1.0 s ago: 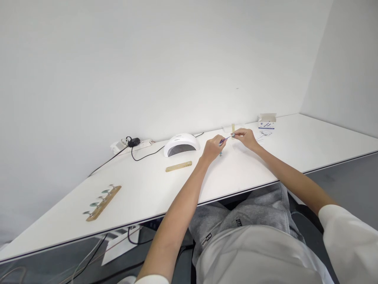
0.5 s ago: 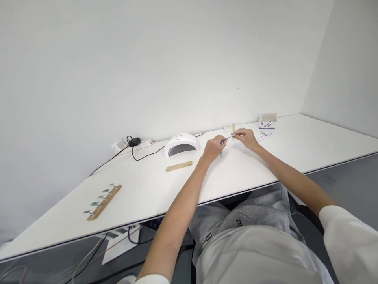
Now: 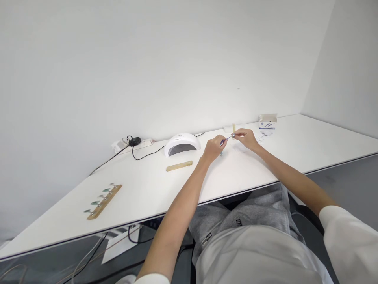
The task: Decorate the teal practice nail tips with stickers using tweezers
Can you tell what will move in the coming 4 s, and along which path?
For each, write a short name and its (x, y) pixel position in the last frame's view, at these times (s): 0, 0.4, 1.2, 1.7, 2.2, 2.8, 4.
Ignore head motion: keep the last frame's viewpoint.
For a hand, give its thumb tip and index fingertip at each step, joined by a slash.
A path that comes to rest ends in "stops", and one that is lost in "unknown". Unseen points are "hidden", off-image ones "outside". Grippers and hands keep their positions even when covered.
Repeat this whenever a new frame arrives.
purple tweezers: (225, 140) (225, 140) (225, 140) (225, 140) (223, 139) (214, 135) (216, 135)
left hand: (226, 139)/(225, 142) (226, 139)/(225, 142) (226, 139)/(225, 142) (226, 139)/(225, 142) (223, 138)/(223, 141) (215, 126)/(212, 130) (217, 127)/(211, 131)
right hand: (232, 135)/(231, 135) (232, 135)/(231, 135) (232, 135)/(231, 135) (232, 135)/(232, 135) (232, 134)/(233, 135) (230, 139)/(231, 139) (230, 142)/(230, 143)

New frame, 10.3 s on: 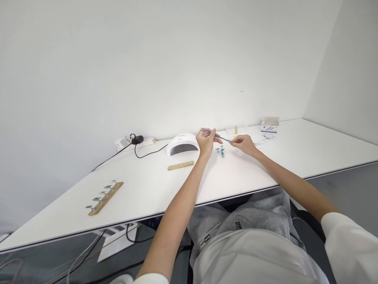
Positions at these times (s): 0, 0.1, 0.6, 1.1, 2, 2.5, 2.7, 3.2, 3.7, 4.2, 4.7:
teal nail tip on a small stand: (231, 142) (230, 143) (231, 141) (231, 142) (231, 141) (231, 141) (231, 141) (232, 142) (231, 143) (228, 154) (225, 167)
right hand: (231, 144)/(231, 144) (231, 144)/(231, 144) (231, 143)/(232, 143) (231, 143)/(232, 144) (231, 143)/(232, 143) (231, 143)/(231, 142) (230, 143)/(231, 142) (231, 143)/(231, 142) (231, 145)/(231, 144) (229, 157)/(228, 155) (227, 172)/(225, 169)

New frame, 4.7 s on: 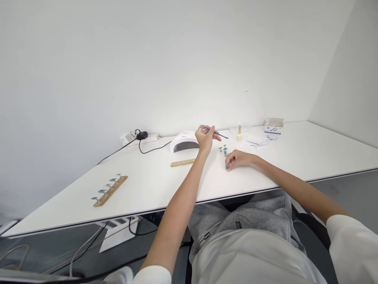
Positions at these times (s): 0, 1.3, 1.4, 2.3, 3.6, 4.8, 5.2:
right hand: (228, 171)/(227, 168) (232, 172)/(228, 167) (234, 167)/(229, 164) (236, 150)/(245, 145) (260, 135)/(257, 136) (255, 146)/(256, 135) (258, 142)/(256, 140)

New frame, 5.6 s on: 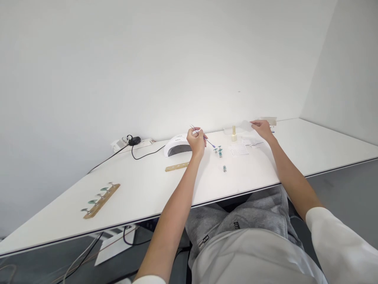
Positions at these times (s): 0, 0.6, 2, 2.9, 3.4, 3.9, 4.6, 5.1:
purple tweezers: (204, 138) (203, 138) (203, 137) (204, 137) (204, 137) (203, 137) (210, 143) (207, 142)
white sticker sheet: (246, 125) (247, 142) (248, 140) (246, 141) hidden hidden (221, 142) (218, 139)
left hand: (202, 129)/(199, 129) (203, 129)/(199, 129) (202, 130)/(200, 129) (202, 130)/(199, 130) (202, 130)/(200, 130) (203, 129)/(199, 129) (221, 135)/(217, 137) (217, 132)/(212, 135)
right hand: (252, 127)/(248, 124) (251, 139)/(250, 133) (253, 138)/(255, 140) (253, 141)/(249, 135) unknown

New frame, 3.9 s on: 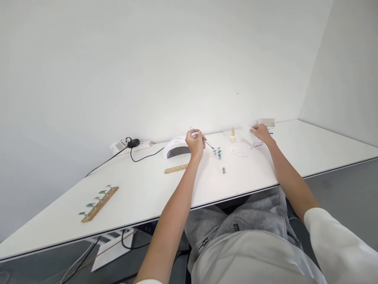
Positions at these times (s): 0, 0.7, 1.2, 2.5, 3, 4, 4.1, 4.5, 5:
purple tweezers: (203, 139) (209, 145) stops
white sticker sheet: hidden (220, 143) (217, 140) (217, 140) (219, 141) (220, 141) (220, 141) (222, 140) (246, 122)
patterned nail sticker sheet: (254, 144) (254, 144) (254, 144) (251, 145) (228, 141) (219, 136) (219, 136) (218, 136) hidden
left hand: (202, 131)/(198, 131) (220, 137)/(216, 139) (216, 134)/(211, 136) (216, 134)/(211, 137) (220, 136)/(215, 138) (219, 135)/(210, 141) (218, 135)/(209, 141) (217, 135)/(207, 141) (217, 137)/(212, 139)

